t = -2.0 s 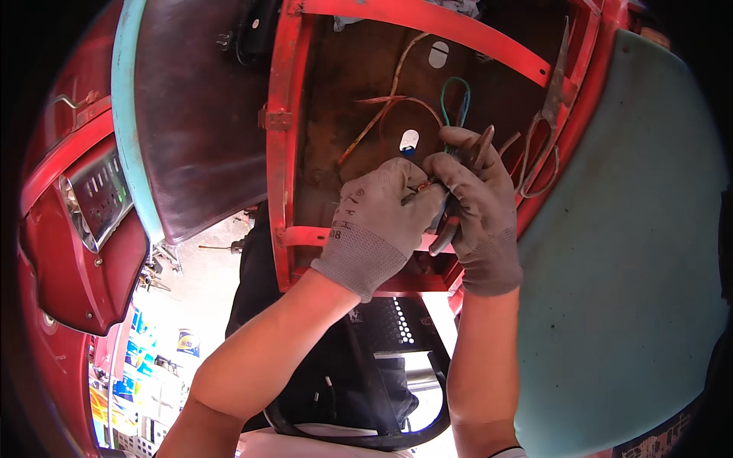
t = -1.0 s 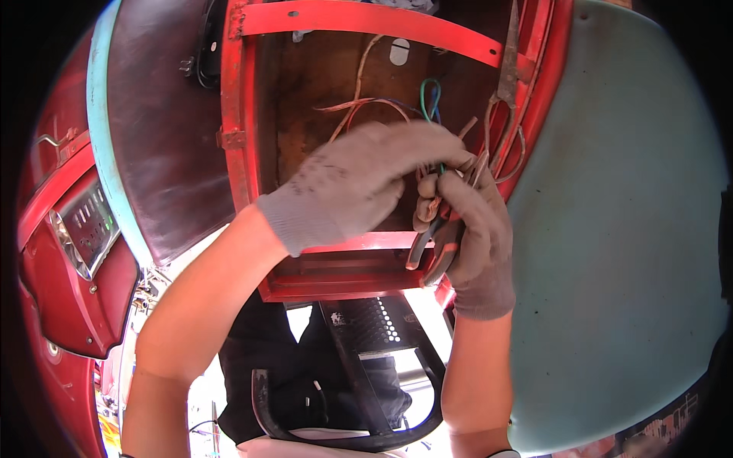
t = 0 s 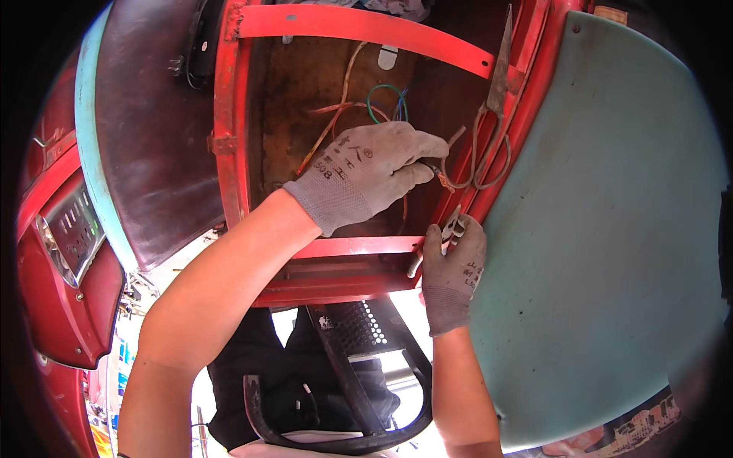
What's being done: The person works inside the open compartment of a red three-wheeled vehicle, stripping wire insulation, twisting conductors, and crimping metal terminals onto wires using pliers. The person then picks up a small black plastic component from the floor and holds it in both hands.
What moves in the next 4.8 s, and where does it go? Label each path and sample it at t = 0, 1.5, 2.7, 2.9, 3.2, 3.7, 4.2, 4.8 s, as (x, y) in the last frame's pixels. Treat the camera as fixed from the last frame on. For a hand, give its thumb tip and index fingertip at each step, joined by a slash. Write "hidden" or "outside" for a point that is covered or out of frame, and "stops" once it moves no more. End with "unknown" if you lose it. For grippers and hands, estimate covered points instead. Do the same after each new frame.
needle-nose pliers with red and black handles: (444, 235) (436, 248) stops
large metal scissors: (491, 114) (494, 251) (480, 244) (478, 222) (456, 213) (442, 239) stops
green and blue wire bundle: (392, 111) (452, 126) (434, 119) (413, 99) (400, 103) (403, 111) (407, 107) (402, 105)
left hand: (422, 171)/(442, 153) (498, 197)/(495, 186) (468, 182)/(481, 164) (425, 152)/(438, 139) (430, 165)/(442, 154) (436, 177)/(442, 165) (449, 175)/(456, 164) (444, 166)/(462, 147)
right hand: (437, 228)/(461, 217) (450, 284)/(465, 254) (452, 272)/(457, 262) (447, 244)/(463, 248) (433, 244)/(457, 238) (452, 181)/(445, 191) (466, 186)/(478, 168) (484, 186)/(483, 177)

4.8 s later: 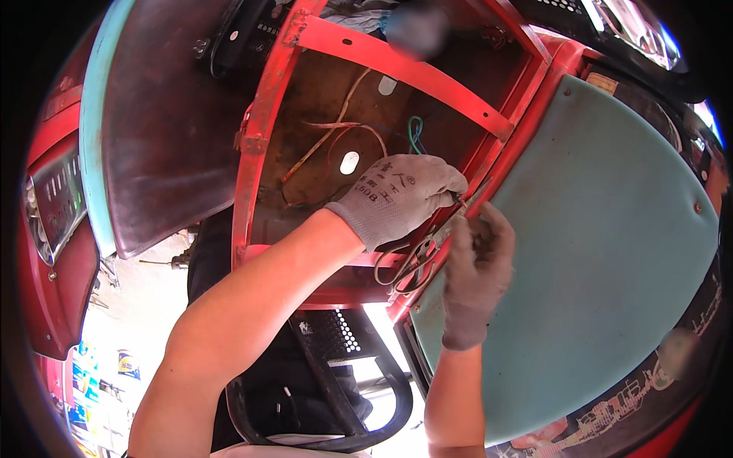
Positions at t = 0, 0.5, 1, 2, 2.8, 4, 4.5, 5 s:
green and blue wire bundle: (416, 141) (415, 147) (427, 148) (393, 143) (407, 143) (438, 145) (434, 140) (439, 139)
copper ring terminal: hidden hidden hidden hidden hidden (398, 208) (382, 182) (371, 170)
dark brown seat cushion with teal edge: (166, 128) (166, 128) (173, 104) (139, 104) (213, 83) stops
left hand: (443, 199)/(459, 185) (450, 201)/(458, 182) (132, 206)/(87, 198) (122, 193)/(73, 188) (251, 162)/(259, 147) (393, 211)/(396, 196) (377, 175)/(386, 177) (367, 168)/(373, 176)
right hand: (475, 220)/(473, 212) (458, 198)/(462, 177) (454, 196)/(443, 184) (406, 171)/(405, 166) (423, 185)/(409, 180) (443, 189)/(426, 166) (417, 177)/(405, 159) (406, 167)/(400, 152)

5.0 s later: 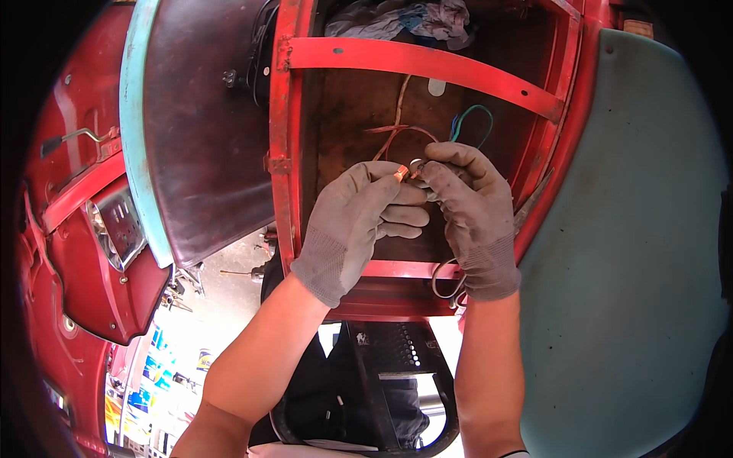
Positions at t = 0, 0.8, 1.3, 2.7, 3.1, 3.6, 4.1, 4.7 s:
green and blue wire bundle: (467, 128) (467, 131) (475, 138) (473, 142) (465, 160) (455, 181) (459, 179) (449, 177)
copper ring terminal: (401, 174) (407, 178) (412, 172) hidden hidden (494, 163) (495, 156) (500, 132)
left hand: (394, 172)/(406, 180) (394, 177)/(405, 181) (399, 169)/(403, 176) (448, 204)/(495, 167) (478, 213)/(480, 192) (470, 166)/(469, 162) (479, 162)/(487, 157) (481, 138)/(493, 134)
right hand: (434, 165)/(430, 150) (427, 168)/(425, 155) (425, 168)/(428, 156) (452, 236)/(459, 222) (491, 217)/(502, 205) (507, 167)/(499, 142) (510, 161)/(521, 123) (526, 217)/(540, 202)

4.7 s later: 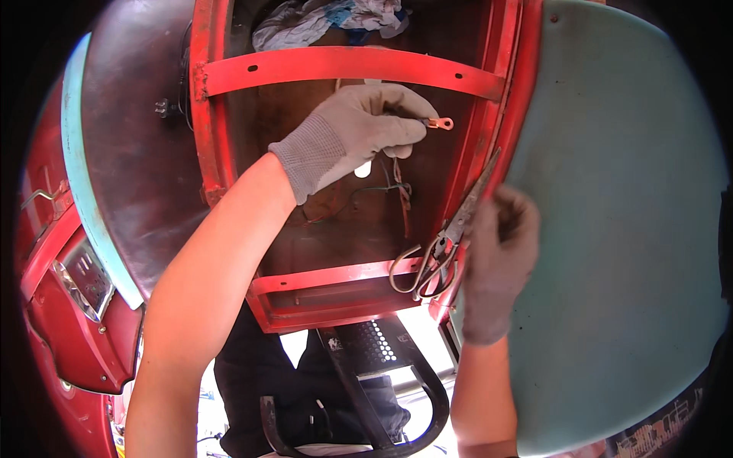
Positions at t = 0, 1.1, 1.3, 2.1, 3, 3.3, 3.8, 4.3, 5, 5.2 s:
needle-nose pliers with red and black handles: (435, 266) (435, 266) (444, 259) (452, 182) (454, 178) (448, 184) (439, 187) stops
green and blue wire bundle: (392, 177) (385, 178) (391, 177) (389, 162) (382, 179) (381, 182) hidden hidden hidden hidden
left hand: (421, 133)/(434, 126) (416, 143)/(429, 131) (422, 140)/(434, 131) (409, 112)/(432, 115) (419, 122)/(430, 121) (415, 130)/(424, 130) (413, 134)/(424, 129) (411, 131)/(426, 130) stops
right hand: (479, 206)/(492, 187) (455, 250)/(481, 242) (418, 277)/(450, 267) (443, 221)/(445, 203) (451, 220)/(460, 194) (447, 229)/(447, 211) (432, 242)/(427, 222) (436, 242)/(434, 224) (433, 225)/(436, 205) (436, 232)/(436, 213)

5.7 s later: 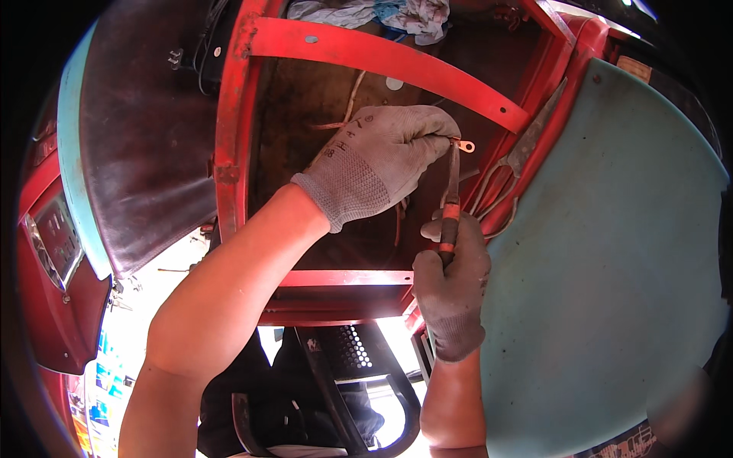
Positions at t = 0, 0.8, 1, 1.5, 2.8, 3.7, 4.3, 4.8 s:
needle-nose pliers with red and black handles: (451, 206) (447, 206) (446, 208) (445, 207) (444, 214) (443, 223) (446, 219) (446, 208)
copper ring terminal: (464, 145) (457, 146) (458, 148) (452, 148) (456, 165) (457, 167) (459, 168) (457, 159)
left hand: (439, 148)/(450, 148) (436, 149)/(447, 149) (434, 152)/(443, 153) (431, 153)/(438, 154) (434, 167)/(435, 159) (425, 169)/(438, 161) (423, 172)/(441, 161) (425, 161)/(438, 153)
right hand: (435, 255)/(436, 233) (431, 251)/(436, 242) (429, 255)/(435, 251) (428, 255)/(429, 247) (421, 243)/(417, 235) (437, 241)/(431, 204) (433, 241)/(426, 220) (420, 232)/(416, 222)

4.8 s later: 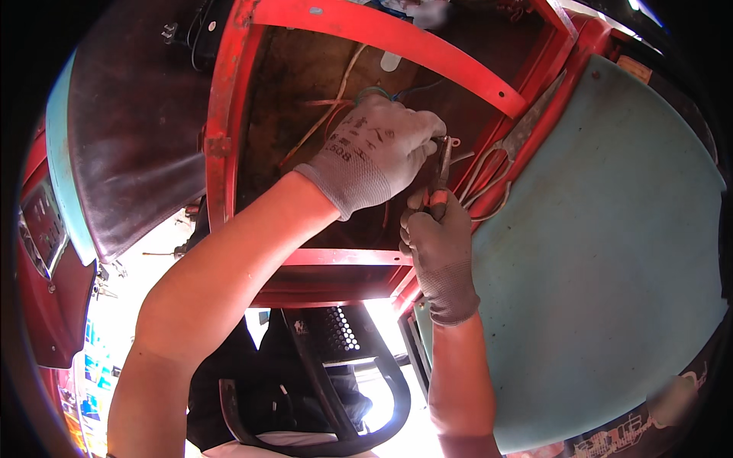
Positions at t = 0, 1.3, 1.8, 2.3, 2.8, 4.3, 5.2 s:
needle-nose pliers with red and black handles: (440, 191) (455, 165) (456, 163) (450, 174) (437, 165) (418, 148) (429, 163)
green and blue wire bundle: (379, 93) (383, 96) (383, 94) (373, 94) (366, 91) (388, 117) (380, 101)
copper ring terminal: (454, 142) (465, 144) (466, 144) hidden hidden (430, 130) (433, 131)
left hand: (421, 143)/(435, 135) (438, 157)/(438, 150) (436, 154)/(435, 147) (466, 154)/(440, 161) (460, 140)/(432, 151) (425, 172)/(412, 182) (406, 142)/(422, 129)
right hand: (412, 214)/(409, 204) (440, 201)/(434, 170) (438, 198)/(434, 170) (426, 187)/(424, 171) (419, 201)/(409, 187) (389, 193)/(388, 178) (404, 214)/(401, 180)

